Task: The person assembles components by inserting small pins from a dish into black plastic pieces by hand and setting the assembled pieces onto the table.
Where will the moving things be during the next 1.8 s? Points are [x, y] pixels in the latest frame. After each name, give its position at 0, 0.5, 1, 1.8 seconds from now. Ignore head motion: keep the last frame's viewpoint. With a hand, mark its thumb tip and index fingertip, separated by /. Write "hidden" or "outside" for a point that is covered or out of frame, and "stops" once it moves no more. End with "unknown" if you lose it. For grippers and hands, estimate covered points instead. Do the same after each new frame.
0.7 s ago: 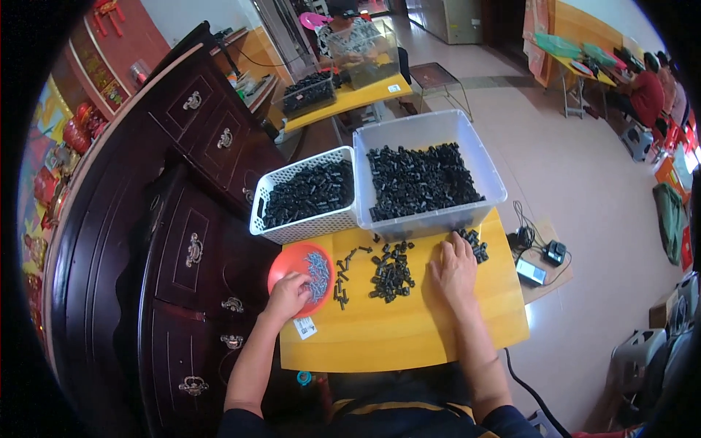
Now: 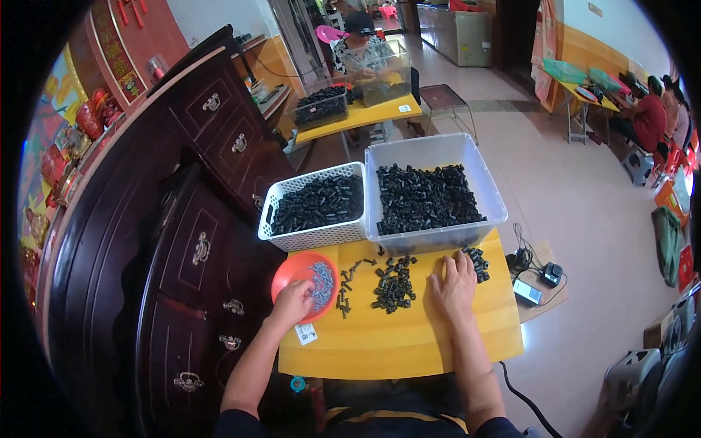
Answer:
right hand: [434, 278]/[447, 259] [434, 278]/[435, 268] stops

